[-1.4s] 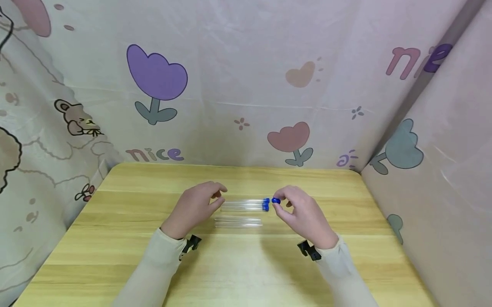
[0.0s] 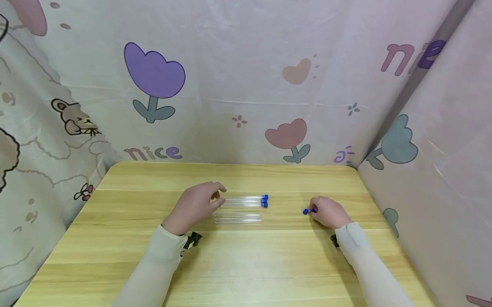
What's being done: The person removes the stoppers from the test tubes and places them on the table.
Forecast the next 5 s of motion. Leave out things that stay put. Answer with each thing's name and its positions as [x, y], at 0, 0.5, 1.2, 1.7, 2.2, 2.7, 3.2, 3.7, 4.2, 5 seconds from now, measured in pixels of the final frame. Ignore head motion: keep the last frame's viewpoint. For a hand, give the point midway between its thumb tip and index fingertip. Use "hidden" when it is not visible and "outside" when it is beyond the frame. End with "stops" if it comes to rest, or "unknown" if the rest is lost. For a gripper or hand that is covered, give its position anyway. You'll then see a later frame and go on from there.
right hand: [308, 215] [315, 209] [276, 192] [274, 196] [274, 199] [274, 199] [275, 200] stops

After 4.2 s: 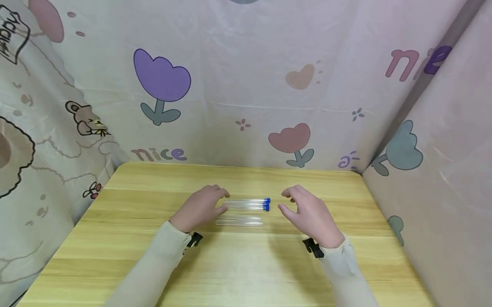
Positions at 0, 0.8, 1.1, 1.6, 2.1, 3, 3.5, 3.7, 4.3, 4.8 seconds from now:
clear test tube: [245, 209] [245, 209] [245, 209] [245, 209] [244, 209] [247, 211] [247, 186] stops
blue stopper: [267, 209] [267, 209] [267, 209] [267, 209] [267, 209] [269, 216] [276, 189] [277, 190] [284, 192] [283, 190]
left hand: [222, 206] [223, 203] [223, 205] [218, 207] [217, 208] [221, 207] [215, 187] [211, 188] stops
right hand: [277, 203] [277, 206] [277, 207] [276, 208] [275, 209] [274, 210] [278, 194] [275, 191] [279, 197] [277, 194]

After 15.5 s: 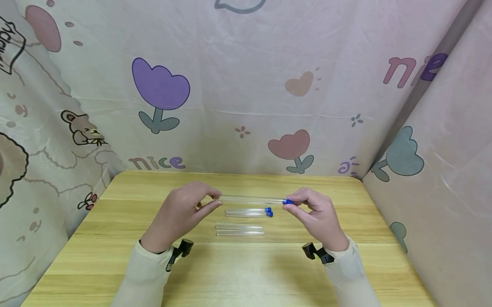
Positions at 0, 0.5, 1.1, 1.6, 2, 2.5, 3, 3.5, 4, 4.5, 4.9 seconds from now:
clear test tube: [252, 200] [251, 199] [251, 198] [252, 197] [250, 201] [249, 208] [242, 216] [238, 221] stops
left hand: [216, 203] [213, 200] [213, 201] [212, 200] [213, 200] [218, 207] [216, 211] [211, 220] [212, 221] [212, 209] [213, 209]

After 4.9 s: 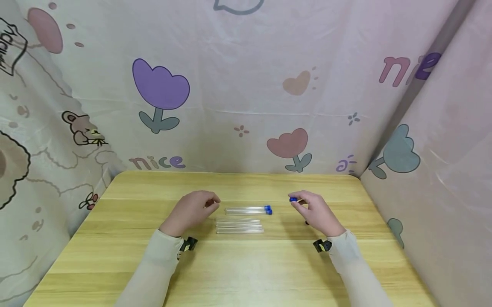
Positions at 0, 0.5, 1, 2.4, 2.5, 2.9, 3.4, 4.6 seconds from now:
blue stopper: [294, 200] [295, 208] [297, 221] hidden hidden hidden hidden hidden
left hand: [213, 207] [213, 208] [213, 209] [214, 201] [215, 202] [224, 212] [223, 216] [225, 211]
right hand: [285, 201] [289, 213] [292, 225] [278, 208] [278, 210] [273, 216] [270, 219] [267, 215]

